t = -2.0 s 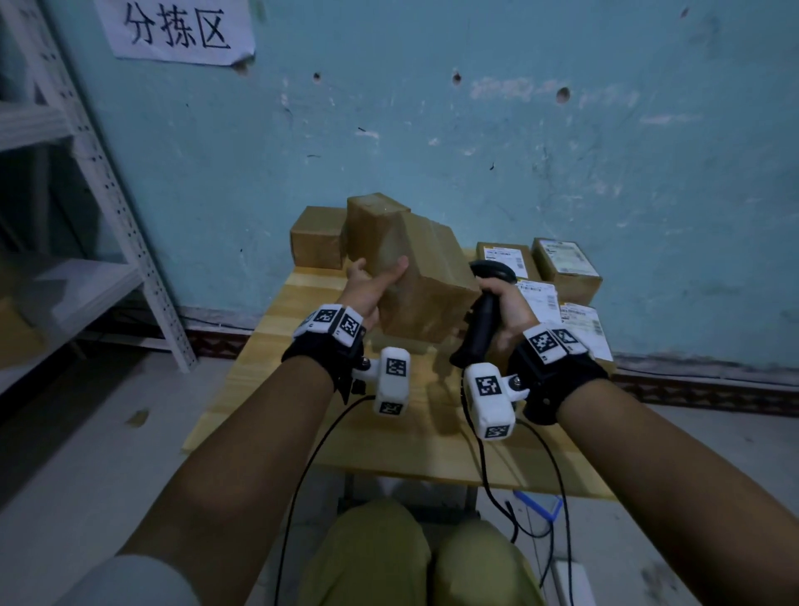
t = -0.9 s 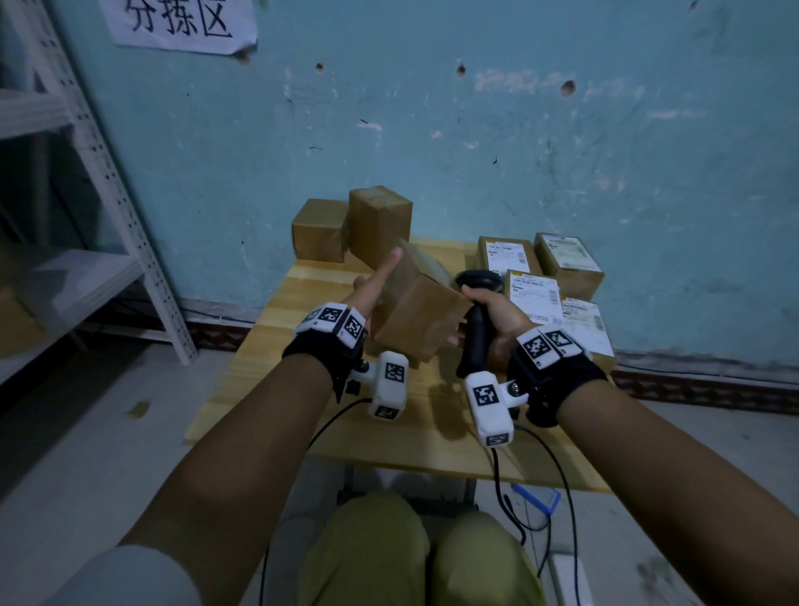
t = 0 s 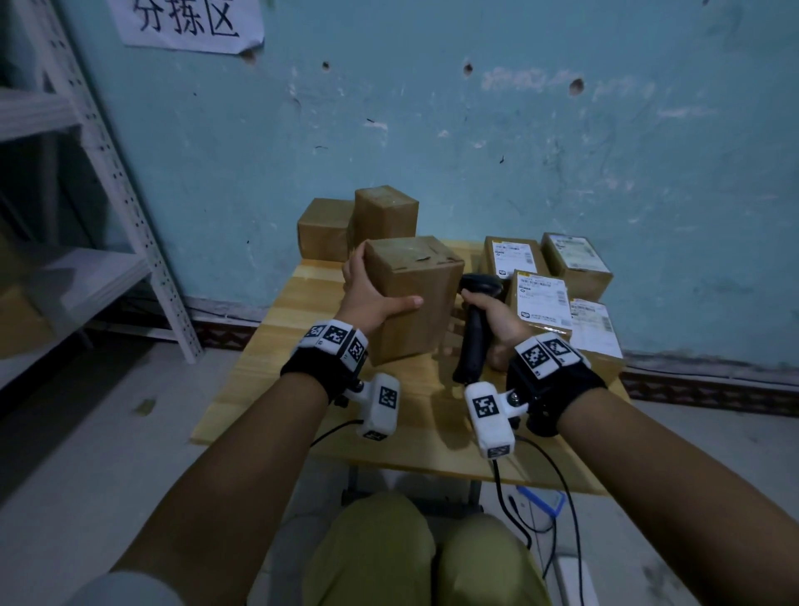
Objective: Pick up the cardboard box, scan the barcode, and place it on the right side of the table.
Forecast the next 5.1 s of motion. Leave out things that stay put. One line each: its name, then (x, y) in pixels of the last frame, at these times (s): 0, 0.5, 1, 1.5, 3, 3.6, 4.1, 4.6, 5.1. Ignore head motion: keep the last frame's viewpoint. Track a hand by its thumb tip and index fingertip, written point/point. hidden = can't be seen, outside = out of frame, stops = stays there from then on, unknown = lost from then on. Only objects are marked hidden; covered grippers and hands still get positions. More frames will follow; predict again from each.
black handheld barcode scanner: (476, 324) (478, 325) (471, 323) (473, 328) (461, 325) (464, 334) (454, 326) (449, 333) (455, 342)
cardboard box with shipping label: (412, 295) (412, 290) (409, 286) (408, 302) (406, 301) (412, 301) (396, 308) (394, 308) (398, 314)
left hand: (422, 300)/(362, 245) (391, 257)/(379, 254) (381, 252)/(389, 263) (374, 258)/(380, 289) (413, 291)/(356, 268) (417, 297)/(363, 268) (398, 299)/(344, 275) (385, 312)/(357, 285) (388, 338)/(364, 298)
right hand: (456, 294)/(446, 298) (459, 294)/(452, 300) (450, 297)/(446, 298) (449, 302)/(452, 307) (430, 321)/(463, 307) (433, 327)/(465, 316) (424, 324)/(459, 309) (410, 339)/(447, 312) (419, 338)/(437, 317)

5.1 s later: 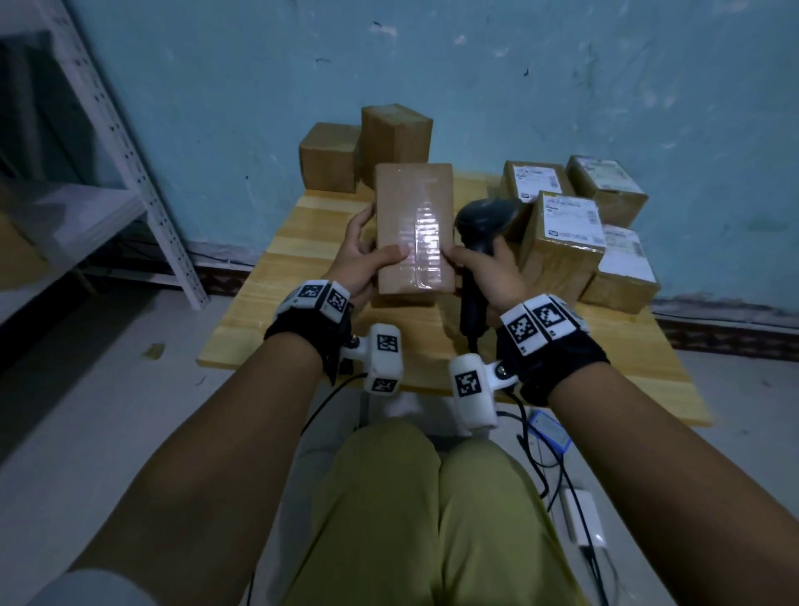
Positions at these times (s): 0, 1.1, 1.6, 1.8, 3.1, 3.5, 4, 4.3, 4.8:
black handheld barcode scanner: (477, 260) (490, 262) (479, 264) (479, 265) (489, 267) (492, 250) (492, 247) (488, 258) (483, 249)
cardboard box with shipping label: (415, 230) (420, 234) (412, 246) (412, 246) (398, 240) (411, 252) (417, 257) (409, 251) (417, 252)
left hand: (403, 256)/(376, 215) (397, 257)/(374, 214) (394, 266)/(370, 233) (393, 266)/(370, 234) (373, 232)/(340, 231) (387, 285)/(357, 257) (386, 249)/(362, 219) (387, 251)/(357, 222) (401, 263)/(373, 270)
right hand: (438, 253)/(457, 234) (449, 260)/(466, 236) (437, 273)/(462, 248) (441, 274)/(466, 248) (443, 258)/(465, 246) (457, 256)/(486, 229) (467, 259)/(487, 231) (451, 264)/(480, 241) (445, 252)/(475, 226)

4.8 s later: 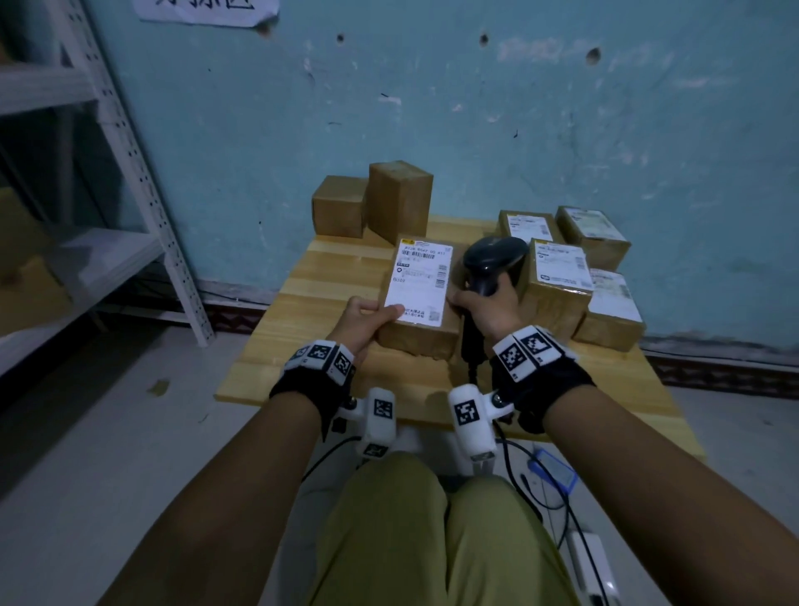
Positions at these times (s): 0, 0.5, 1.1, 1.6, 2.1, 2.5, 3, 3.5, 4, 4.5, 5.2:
black handheld barcode scanner: (481, 292) (467, 282) (488, 286) (481, 292) (478, 296) (474, 300) (471, 305) (471, 304) (475, 307) (485, 309) (543, 283)
cardboard box with shipping label: (421, 295) (413, 294) (406, 285) (405, 283) (403, 283) (402, 283) (400, 283) (400, 283) (401, 284) (409, 288) (472, 283)
left hand: (407, 305)/(381, 311) (394, 305)/(402, 302) (397, 312)/(395, 299) (410, 312)/(390, 304) (408, 312)/(390, 303) (411, 305)/(389, 301) (407, 311)/(395, 305) (406, 311)/(393, 304) (412, 305)/(388, 301) (413, 286)/(391, 297) (461, 270)/(463, 290)
right hand: (446, 295)/(473, 271) (436, 301)/(457, 264) (450, 284)/(464, 265) (501, 234)/(459, 305) (490, 230)/(456, 307) (485, 233)/(451, 309) (477, 240)/(447, 313) (474, 239)/(420, 299) (480, 237)/(454, 315) (487, 242)/(453, 305) (539, 224)/(506, 257)

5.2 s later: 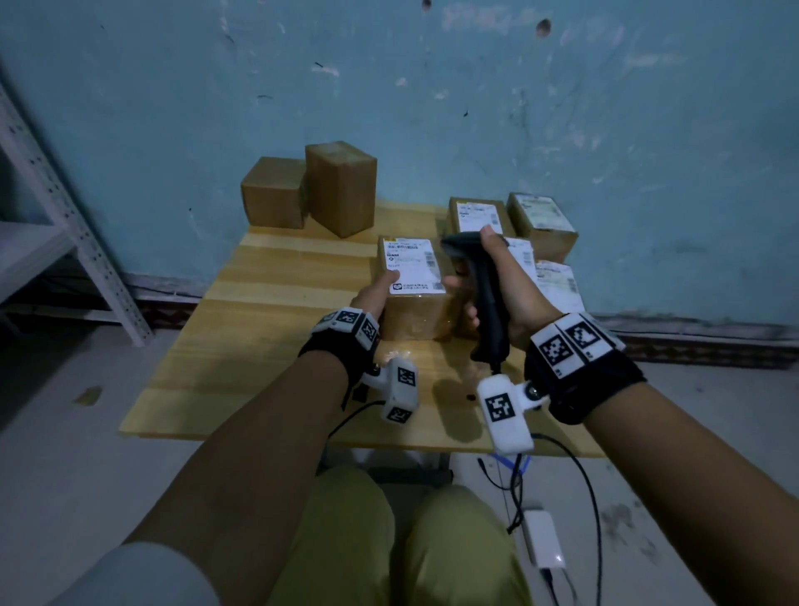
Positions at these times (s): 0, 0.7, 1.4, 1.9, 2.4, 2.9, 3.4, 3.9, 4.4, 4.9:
black handheld barcode scanner: (484, 290) (447, 233) (434, 228) (432, 232) (432, 232) (433, 224) (423, 212) (415, 226) (410, 234) (413, 235)
cardboard box with shipping label: (415, 285) (403, 267) stops
cardboard box with shipping label: (341, 187) (341, 187) (346, 180) (350, 172) (350, 168) (313, 153) (306, 158) (329, 194) (338, 219) (343, 235)
left hand: (403, 271)/(408, 290) (359, 210)/(335, 190) (359, 188)/(359, 151) (393, 180)/(366, 169) (380, 181)/(335, 148) (334, 155)/(279, 135) (315, 147)/(240, 121) (338, 227)/(251, 157) (324, 215)/(278, 231) (341, 242)/(319, 259)
right hand: (479, 227)/(446, 261) (441, 168)/(421, 222) (424, 183)/(410, 222) (418, 188)/(410, 226) (413, 191)/(406, 227) (407, 186)/(413, 221) (391, 169)/(404, 206) (391, 184)/(395, 215) (380, 192)/(378, 218) (383, 196)/(384, 218)

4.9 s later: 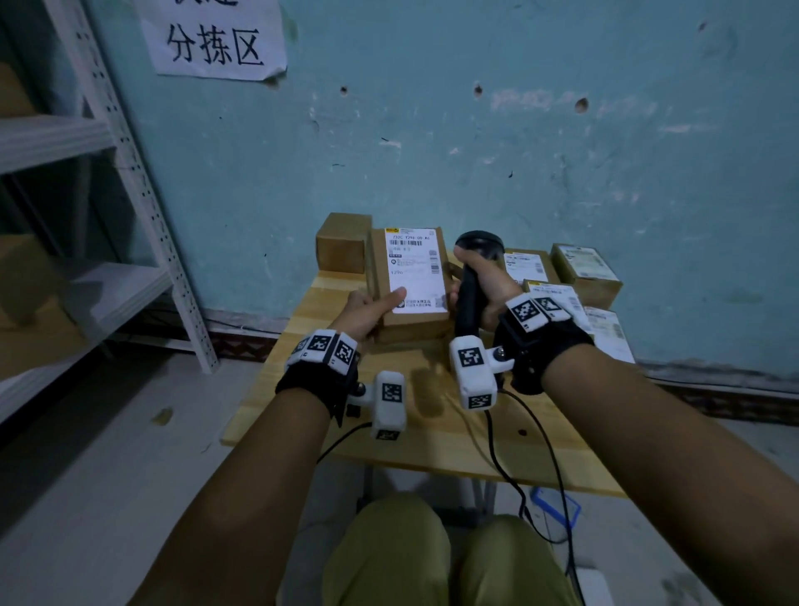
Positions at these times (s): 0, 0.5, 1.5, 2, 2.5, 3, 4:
black handheld barcode scanner: (472, 284) (463, 297) (448, 304) (459, 288) (455, 293) (449, 295) (487, 272)
cardboard box with shipping label: (409, 282) (402, 288) (395, 292) (390, 294) (390, 295) (389, 294) (415, 243)
left hand: (411, 288)/(388, 302) (398, 317)/(360, 305) (389, 335)/(359, 318) (394, 329)/(363, 316) (397, 332)/(363, 316) (396, 327)/(364, 317) (396, 245)/(409, 247)
right hand: (447, 252)/(447, 270) (442, 270)/(446, 280) (432, 284)/(431, 291) (445, 244)/(436, 282) (456, 238)/(437, 296) (449, 240)/(434, 299) (461, 249)/(467, 259)

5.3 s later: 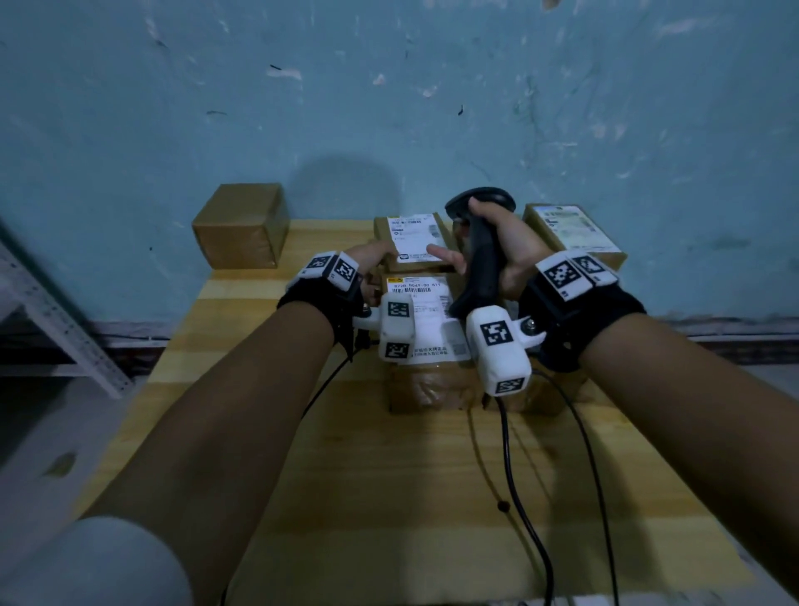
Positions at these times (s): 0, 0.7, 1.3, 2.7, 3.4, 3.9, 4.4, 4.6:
black handheld barcode scanner: (482, 250) (386, 264) (387, 281) (390, 283) (388, 276) (390, 278) (369, 277) (321, 284)
plain brown cardboard box: (242, 225) (242, 225) (242, 225) (243, 225) (239, 255) (242, 269) (187, 217) (205, 229)
left hand: (402, 259)/(398, 268) (293, 290)/(295, 281) (259, 280)/(235, 229) (270, 233)/(220, 214) (268, 312)/(179, 237) (273, 328)/(166, 263) (210, 284)/(113, 238) (223, 303)/(111, 246)
right hand: (458, 203)/(452, 215) (353, 214)/(352, 234) (352, 237)/(355, 249) (351, 244)/(357, 253) (345, 246)/(361, 254) (348, 248)/(367, 251) (332, 237)/(331, 250) (283, 249)/(282, 262)

